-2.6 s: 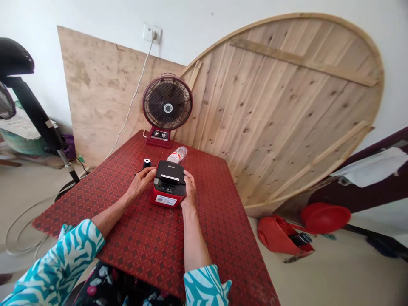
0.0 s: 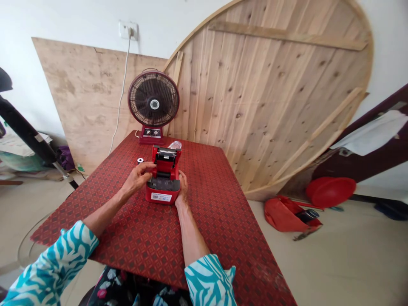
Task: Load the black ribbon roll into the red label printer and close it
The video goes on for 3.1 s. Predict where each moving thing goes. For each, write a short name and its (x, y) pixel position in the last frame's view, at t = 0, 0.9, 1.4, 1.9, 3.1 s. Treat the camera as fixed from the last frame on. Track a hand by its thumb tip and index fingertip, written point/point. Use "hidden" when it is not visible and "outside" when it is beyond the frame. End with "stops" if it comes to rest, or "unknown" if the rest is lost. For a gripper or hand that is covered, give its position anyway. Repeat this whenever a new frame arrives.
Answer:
black ribbon roll with white core: (140, 162) (140, 162) (140, 162) (140, 162) (165, 169)
black ribbon roll with white core: (163, 174) (166, 173) (127, 159) (128, 171) (128, 171)
left hand: (154, 175)/(156, 166) (164, 177)/(173, 173) (129, 162)/(125, 155) (136, 163)/(136, 158) (166, 175)/(168, 169)

